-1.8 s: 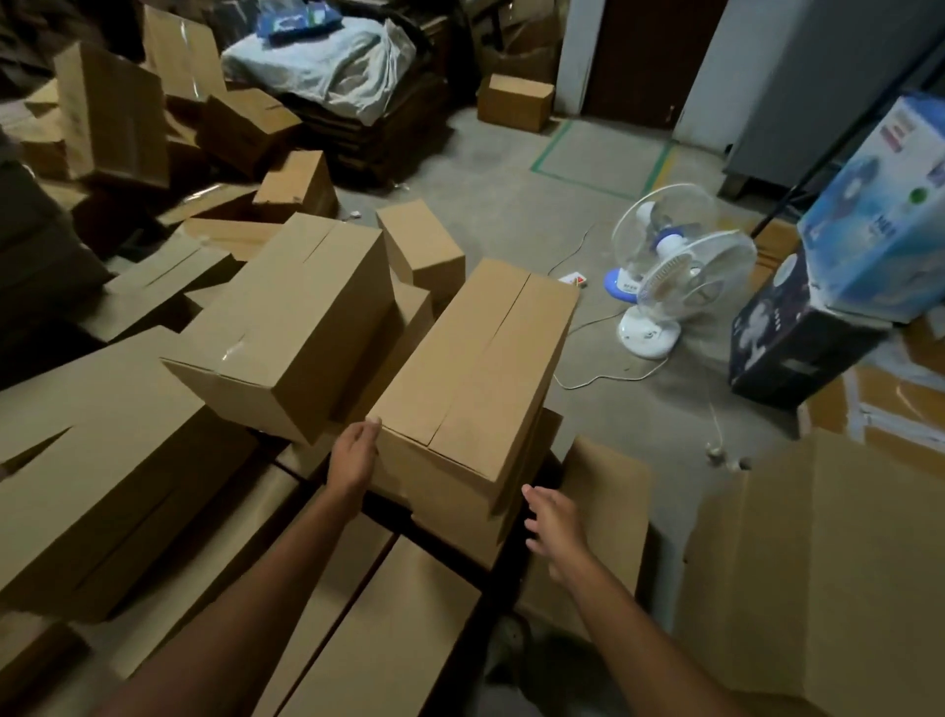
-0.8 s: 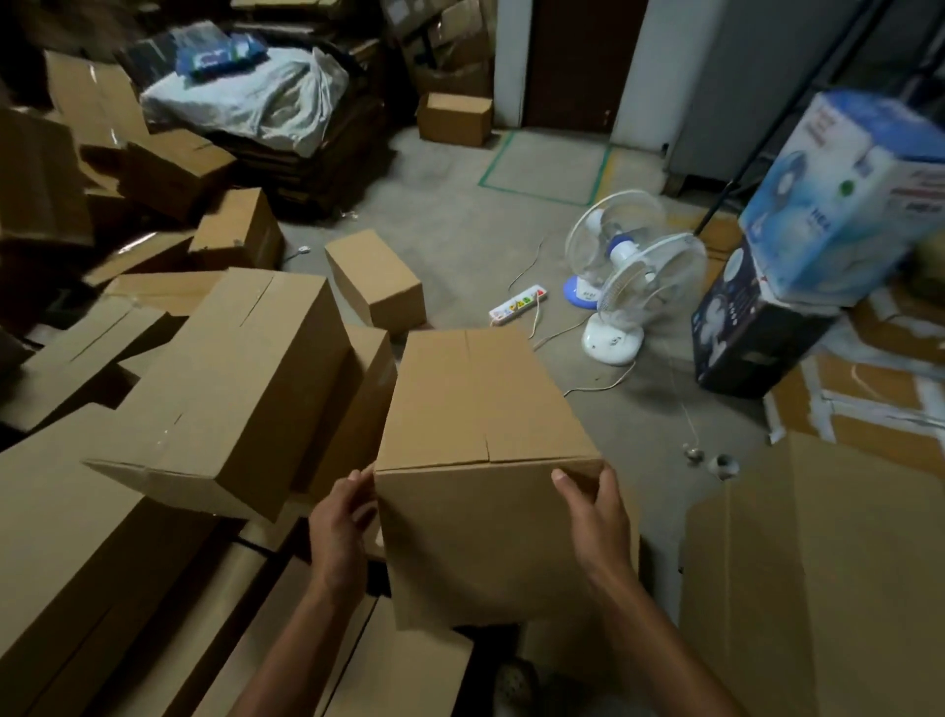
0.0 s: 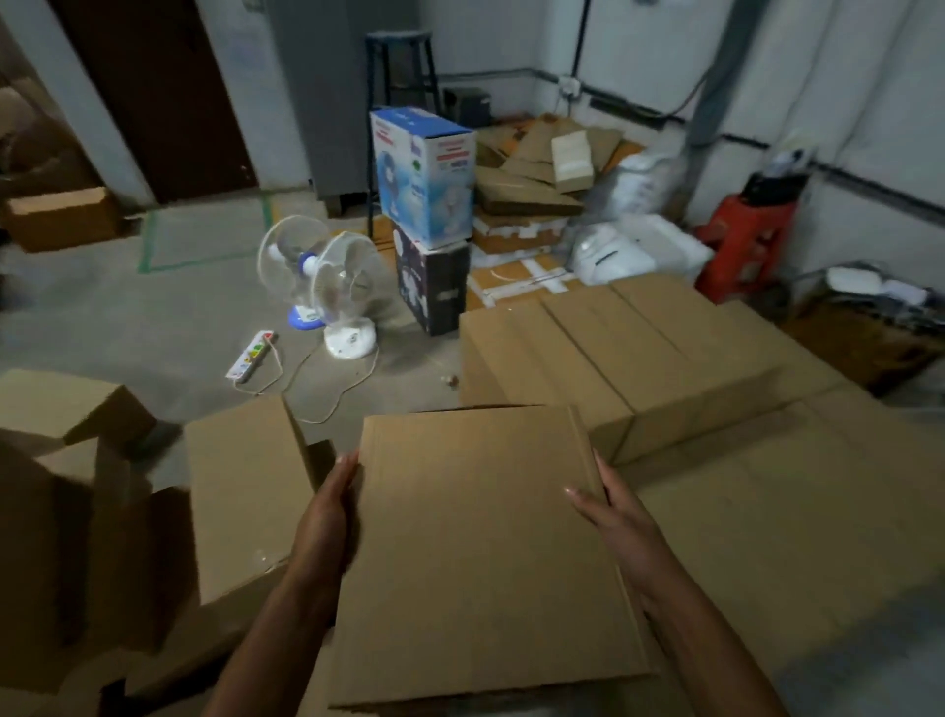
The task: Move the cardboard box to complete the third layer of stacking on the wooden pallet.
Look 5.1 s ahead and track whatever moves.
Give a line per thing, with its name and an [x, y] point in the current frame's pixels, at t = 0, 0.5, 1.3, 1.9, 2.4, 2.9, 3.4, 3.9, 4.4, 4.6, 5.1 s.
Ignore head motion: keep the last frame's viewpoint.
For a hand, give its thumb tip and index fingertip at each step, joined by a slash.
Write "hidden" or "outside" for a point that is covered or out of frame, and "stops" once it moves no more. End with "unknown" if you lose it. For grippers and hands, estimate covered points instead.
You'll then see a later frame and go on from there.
brown cardboard box: [484, 550] outside outside outside outside outside [843, 372] [745, 373] [749, 371] [735, 352] [720, 337]
left hand: [356, 454]/[393, 467] [837, 707]/outside outside outside outside outside outside/[944, 302] [843, 387]/[818, 369] [795, 360]/[763, 345] [792, 361]/[763, 345] [800, 368]/[770, 347]
right hand: [565, 487]/[584, 442] outside outside outside outside outside outside [893, 373]/[879, 367] [872, 418]/[838, 378] [839, 388]/[823, 350] [814, 373]/[802, 335]

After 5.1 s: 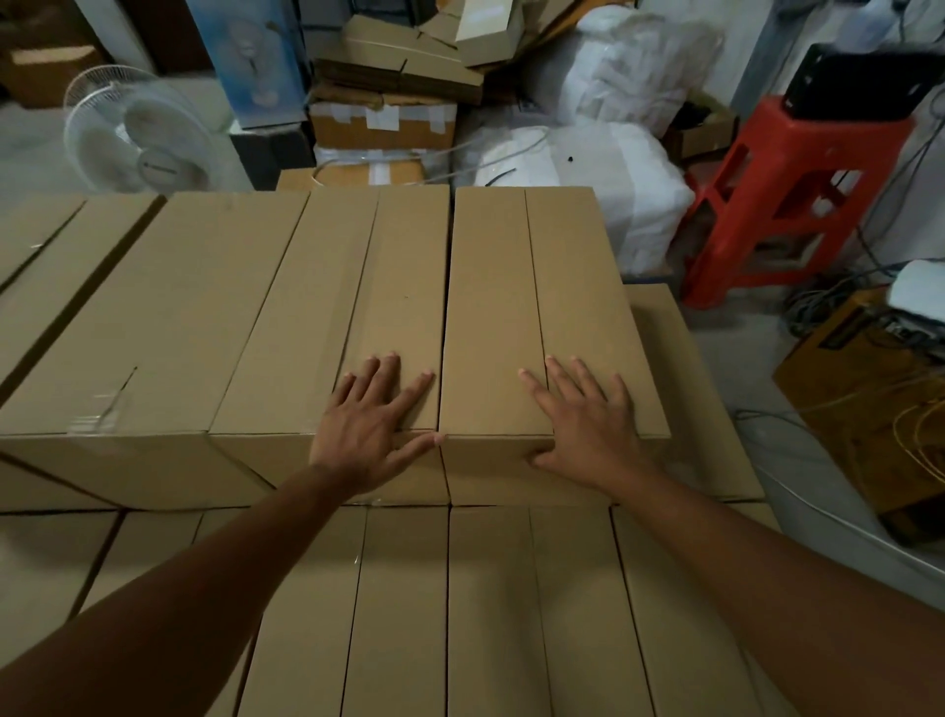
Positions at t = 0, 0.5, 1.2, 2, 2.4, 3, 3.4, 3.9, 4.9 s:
left hand: [439, 432]/[424, 366] [440, 435]/[427, 367] [438, 393]/[406, 309] unknown
right hand: [519, 452]/[524, 357] [523, 451]/[525, 358] [526, 411]/[557, 289] unknown

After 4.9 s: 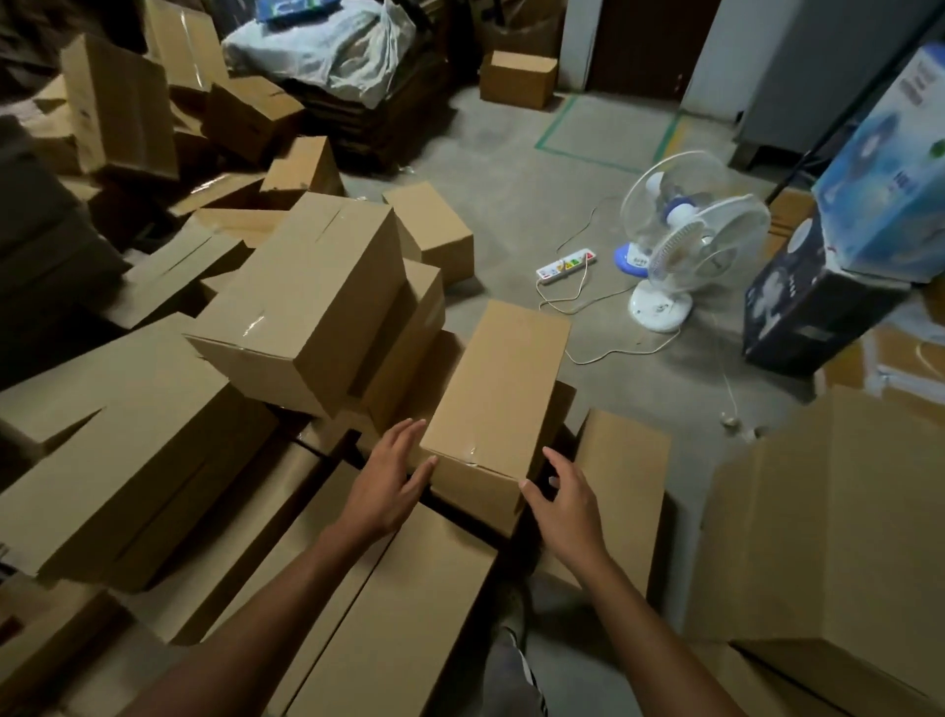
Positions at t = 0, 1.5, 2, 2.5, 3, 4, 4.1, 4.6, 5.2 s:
brown cardboard box: [498, 407] [498, 407] [503, 526] [581, 679] outside hidden hidden hidden hidden
left hand: [437, 453]/[423, 414] [435, 387]/[447, 388] [364, 406]/[390, 408] [501, 550]/[523, 573] outside unknown
right hand: [523, 480]/[545, 443] [563, 408]/[561, 412] [626, 442]/[599, 446] outside/[793, 715] unknown

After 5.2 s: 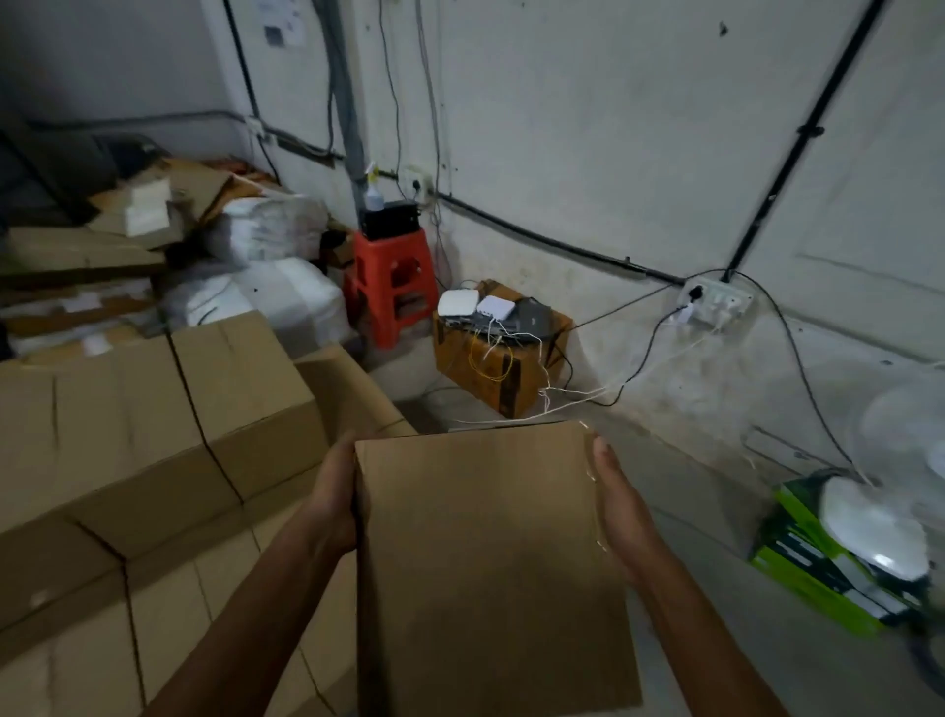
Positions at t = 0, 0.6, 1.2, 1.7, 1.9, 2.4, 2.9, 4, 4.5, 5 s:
brown cardboard box: [490, 569] [441, 399] [424, 358] [388, 341] [372, 337] [352, 353] [335, 358] stops
left hand: [379, 434]/[402, 460] [367, 330]/[383, 336] [386, 296]/[394, 301] [358, 320]/[362, 312] [340, 319]/[347, 310] [316, 371]/[334, 366] [302, 397]/[319, 396] [314, 410]/[289, 382] [322, 405]/[289, 381] [317, 348]/[288, 335]
right hand: [598, 433]/[570, 436] [475, 305]/[476, 337] [460, 286]/[465, 305] [437, 296]/[438, 300] [423, 299]/[423, 303] [405, 345]/[406, 339] [394, 372]/[393, 360] [354, 397]/[331, 370] [351, 395]/[329, 368] [332, 340]/[323, 319]

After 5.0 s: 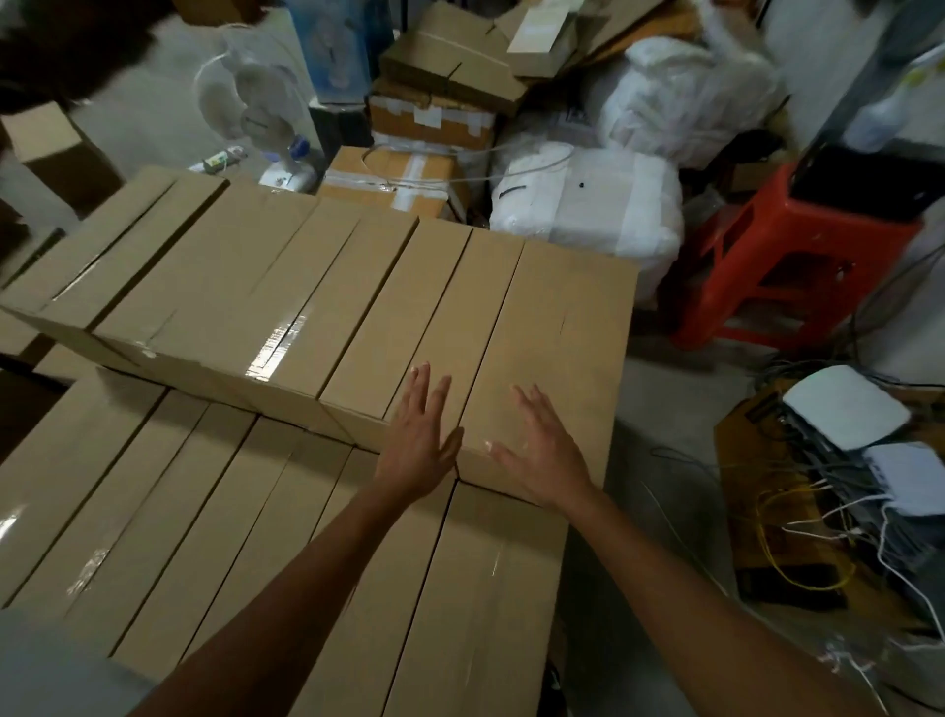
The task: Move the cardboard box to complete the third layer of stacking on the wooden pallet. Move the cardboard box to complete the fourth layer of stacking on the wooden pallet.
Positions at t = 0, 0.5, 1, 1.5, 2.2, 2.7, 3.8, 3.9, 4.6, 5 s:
left hand: [464, 426]/[445, 371] outside/[293, 572] outside unknown
right hand: [485, 439]/[517, 380] outside/[577, 612] unknown

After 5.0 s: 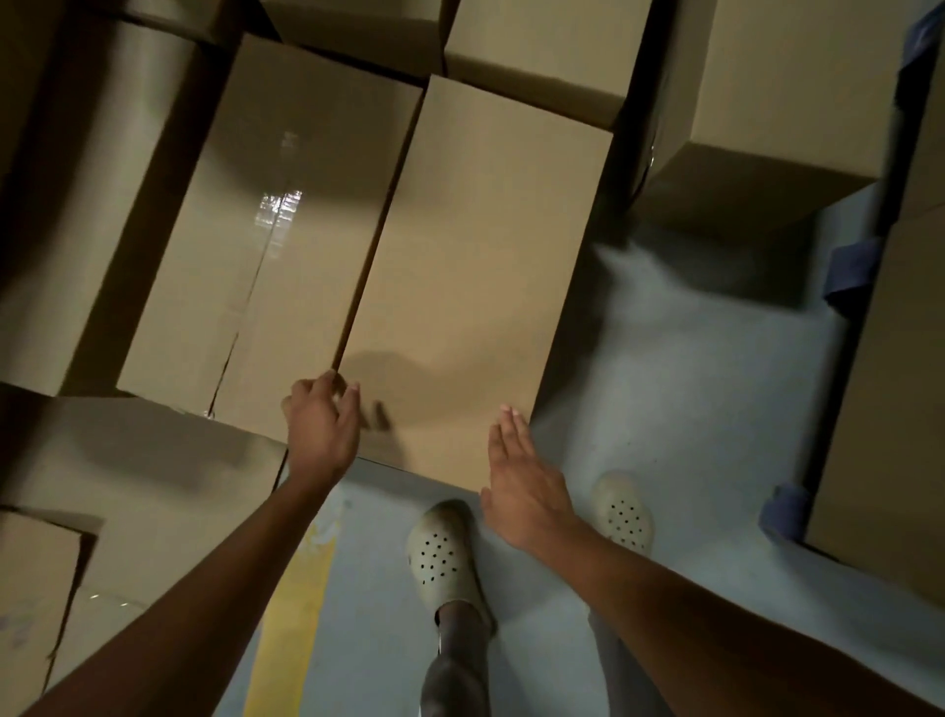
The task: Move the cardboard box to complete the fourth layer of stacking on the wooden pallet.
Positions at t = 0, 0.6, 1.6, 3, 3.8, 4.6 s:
brown cardboard box: [472, 281] [542, 307] [602, 321] hidden hidden outside
left hand: [351, 381]/[347, 388] [466, 413]/[464, 411] [480, 358]/[495, 356] unknown
right hand: [481, 480]/[498, 411] [594, 447]/[612, 445] [818, 415]/[740, 434] unknown

